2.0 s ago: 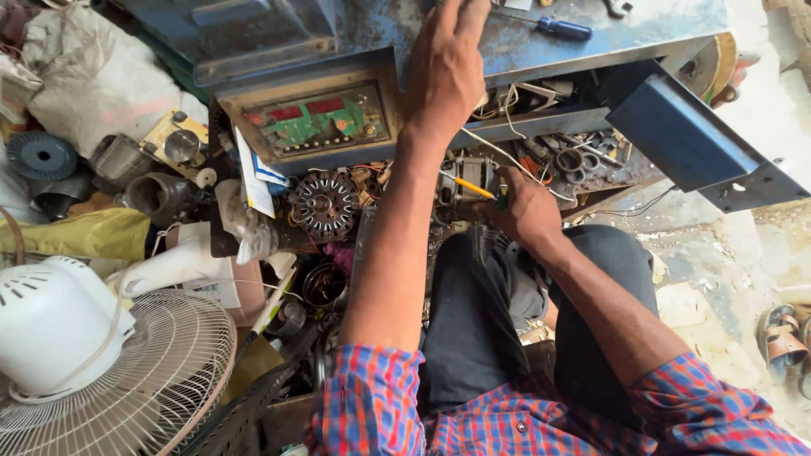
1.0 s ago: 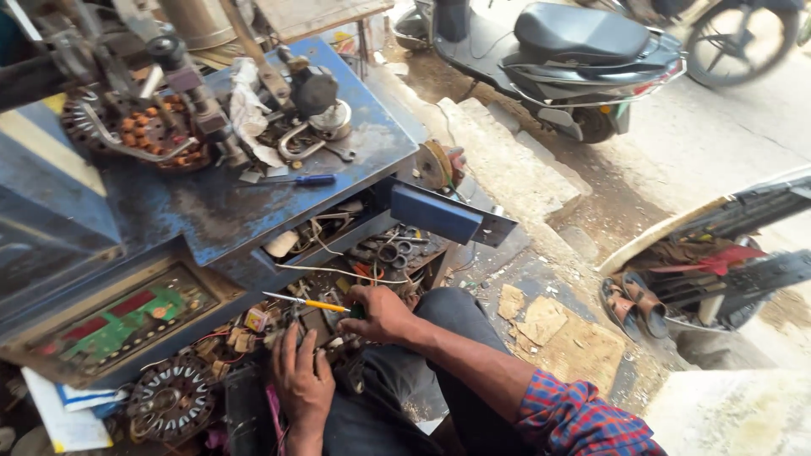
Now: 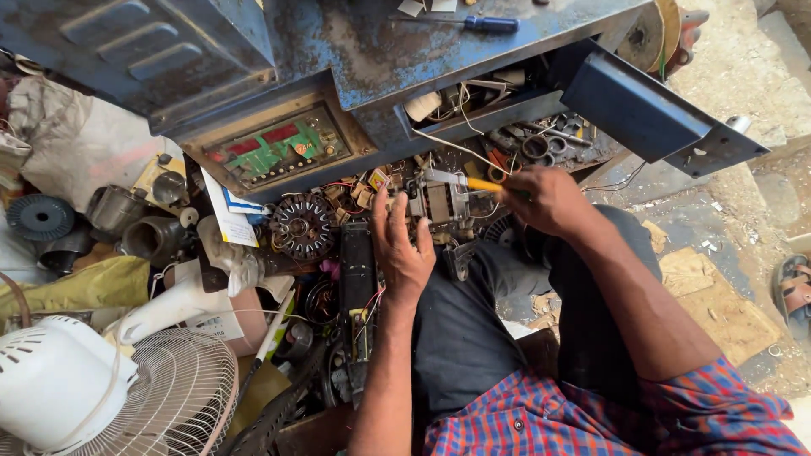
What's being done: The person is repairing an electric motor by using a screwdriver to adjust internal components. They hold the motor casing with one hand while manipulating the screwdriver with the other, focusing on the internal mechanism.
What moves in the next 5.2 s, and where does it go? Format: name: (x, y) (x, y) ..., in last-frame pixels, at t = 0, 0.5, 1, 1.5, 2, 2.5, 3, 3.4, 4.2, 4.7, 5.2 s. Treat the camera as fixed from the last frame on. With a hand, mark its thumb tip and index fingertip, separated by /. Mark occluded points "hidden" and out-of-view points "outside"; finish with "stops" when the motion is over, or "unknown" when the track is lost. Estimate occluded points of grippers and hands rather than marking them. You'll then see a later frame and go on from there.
green-handled screwdriver with yellow shaft: (492, 187) (522, 188) (564, 187) (549, 210) (545, 215) (541, 214) (542, 214) (543, 213) (542, 208) (547, 206) (541, 211)
left hand: (423, 218)/(409, 199) (456, 208)/(458, 210) (460, 232)/(460, 173) (457, 228)/(459, 173) (456, 228)/(460, 172) (456, 228)/(462, 173) (457, 228)/(462, 174) stops
right hand: (497, 197)/(504, 189) (580, 151)/(577, 142) (613, 162)/(642, 150) (595, 200)/(621, 193) (588, 203)/(609, 195) (585, 202)/(607, 195) (585, 201)/(607, 193) (588, 194)/(606, 190) (595, 190)/(592, 195) (599, 185)/(597, 187) (591, 187)/(594, 193)

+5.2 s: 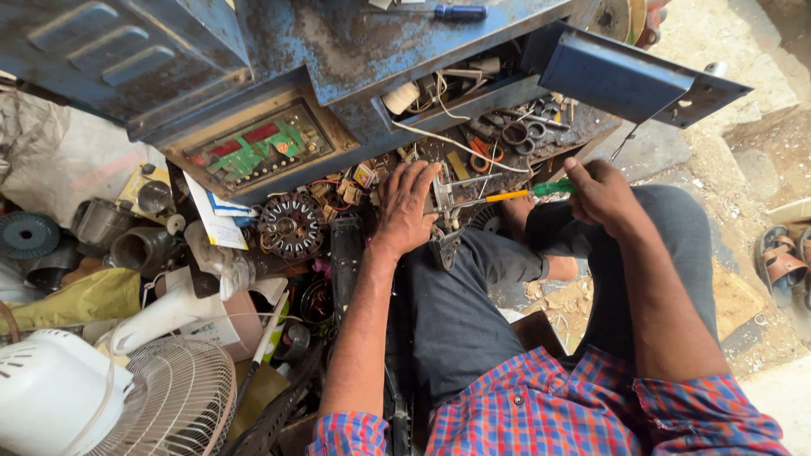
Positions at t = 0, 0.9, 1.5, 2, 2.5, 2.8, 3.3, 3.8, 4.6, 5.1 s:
green-handled screwdriver with yellow shaft: (522, 194) (523, 188) (525, 193) (504, 219) hidden hidden hidden hidden hidden (508, 258)
small metal electric motor: (426, 191) (427, 191) (427, 192) (427, 195) (423, 187) (423, 190) (424, 191) (424, 189) (409, 190) (406, 213)
left hand: (434, 218)/(436, 165) (433, 219)/(436, 166) (433, 218)/(435, 164) (434, 214)/(437, 162) (431, 214)/(431, 163) (431, 217)/(431, 164) (431, 220)/(432, 167) (422, 219)/(430, 170) (416, 220)/(418, 167) (420, 232)/(412, 176)
right hand: (569, 166)/(573, 172) (567, 169)/(571, 168) (568, 163)/(571, 173) (508, 178)/(512, 179) (517, 193)/(526, 185) (512, 217)/(509, 217) (468, 237)/(469, 235) (467, 228)/(473, 218) (482, 238)/(488, 212) (508, 245)/(480, 226)

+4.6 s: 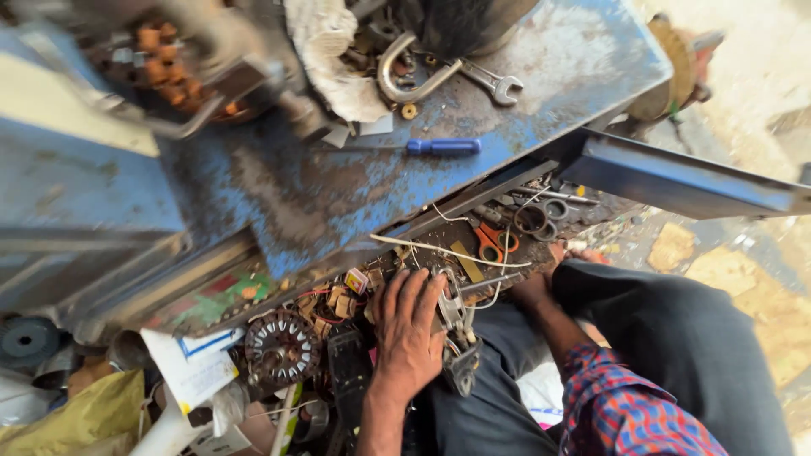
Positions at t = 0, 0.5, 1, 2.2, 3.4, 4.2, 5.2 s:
green-handled screwdriver with yellow shaft: hidden (552, 348) (515, 365) (500, 341) (511, 340) (509, 333) (500, 332)
small metal electric motor: (431, 300) (429, 327) (430, 337) (430, 327) (443, 315) stops
left hand: (443, 331)/(439, 277) (448, 343)/(433, 288) (403, 369)/(388, 356) (418, 361)/(411, 357) (449, 318)/(435, 289) stops
right hand: (507, 285)/(510, 254) (550, 329)/(513, 304) (472, 352)/(481, 364) (460, 335)/(470, 342) (466, 330)/(476, 340) (467, 329)/(477, 334) (466, 329)/(473, 335)

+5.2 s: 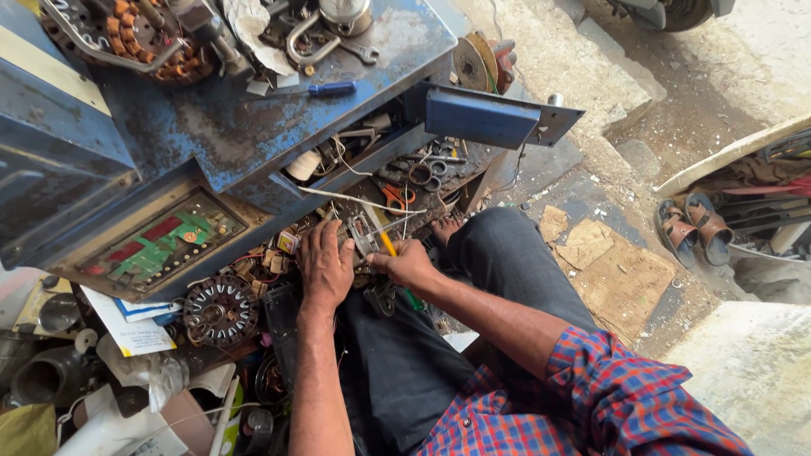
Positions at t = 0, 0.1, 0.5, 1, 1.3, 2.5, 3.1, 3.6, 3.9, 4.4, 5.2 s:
left hand: (350, 239)/(336, 218) (349, 240)/(335, 219) (350, 241)/(337, 221) (350, 241)/(337, 220) (346, 249)/(332, 228) (339, 282)/(334, 277) (354, 288)/(347, 284) (354, 290)/(349, 288) (354, 290)/(349, 288) (353, 291)/(350, 288) (358, 307)/(351, 302)

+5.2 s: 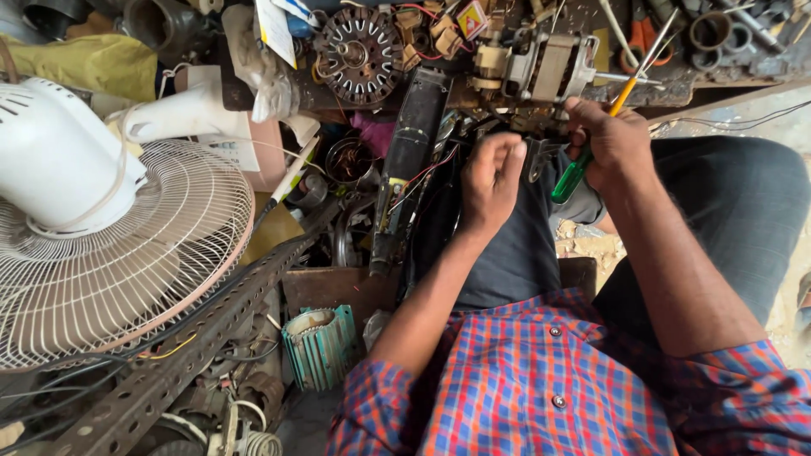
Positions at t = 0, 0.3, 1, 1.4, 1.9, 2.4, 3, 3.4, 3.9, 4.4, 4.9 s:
long black plastic housing with wires: (405, 165) (412, 162) (412, 159) (410, 158) (410, 162) (412, 156) (420, 159) (425, 157) (441, 138) stops
left hand: (522, 149)/(516, 138) (392, 212)/(387, 204) (399, 212)/(392, 207) (396, 209)/(389, 203) (399, 204)/(395, 198) (449, 184)/(447, 183) (439, 178)/(438, 174) (444, 192)/(445, 186) (491, 138)/(490, 116) (528, 127)/(509, 90) (523, 126)/(508, 91)

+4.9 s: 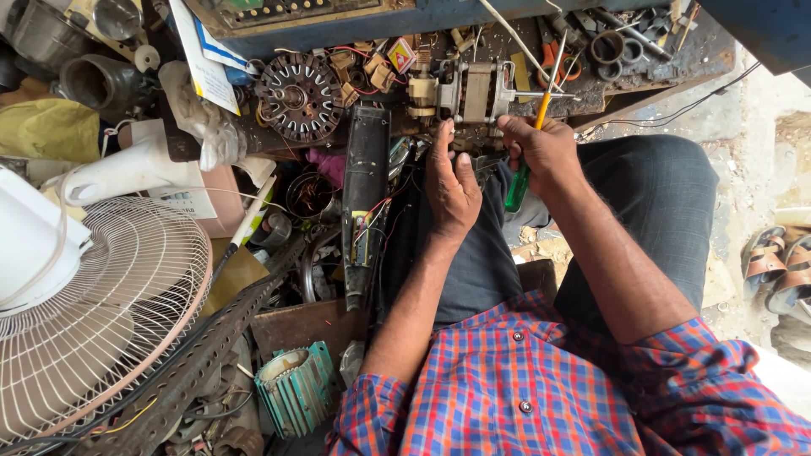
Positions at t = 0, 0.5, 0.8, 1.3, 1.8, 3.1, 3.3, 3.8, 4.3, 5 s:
green-handled screwdriver with yellow shaft: (539, 123) (540, 125) (541, 124) (590, 109) (587, 102) (581, 101) (591, 99) (569, 90) (631, 65) (618, 68)
small metal electric motor: (475, 92) (477, 94) (478, 94) (474, 98) (475, 99) (475, 98) (475, 99) (486, 102) (496, 98) (486, 101)
left hand: (464, 156)/(444, 125) (465, 156)/(443, 126) (465, 157)/(440, 127) (501, 162)/(447, 121) (495, 162)/(449, 122) (495, 163)/(450, 122) (492, 161)/(447, 123) (514, 67)/(531, 50) (547, 71)/(547, 53) (527, 131)/(518, 68)
right hand: (500, 118)/(506, 128) (500, 120)/(506, 128) (501, 120)/(508, 128) (571, 93)/(568, 96) (570, 85)/(564, 102) (567, 83)/(556, 107) (578, 85)/(563, 104) (570, 107)/(576, 90) (718, 61)/(739, 47) (695, 47)/(741, 21)

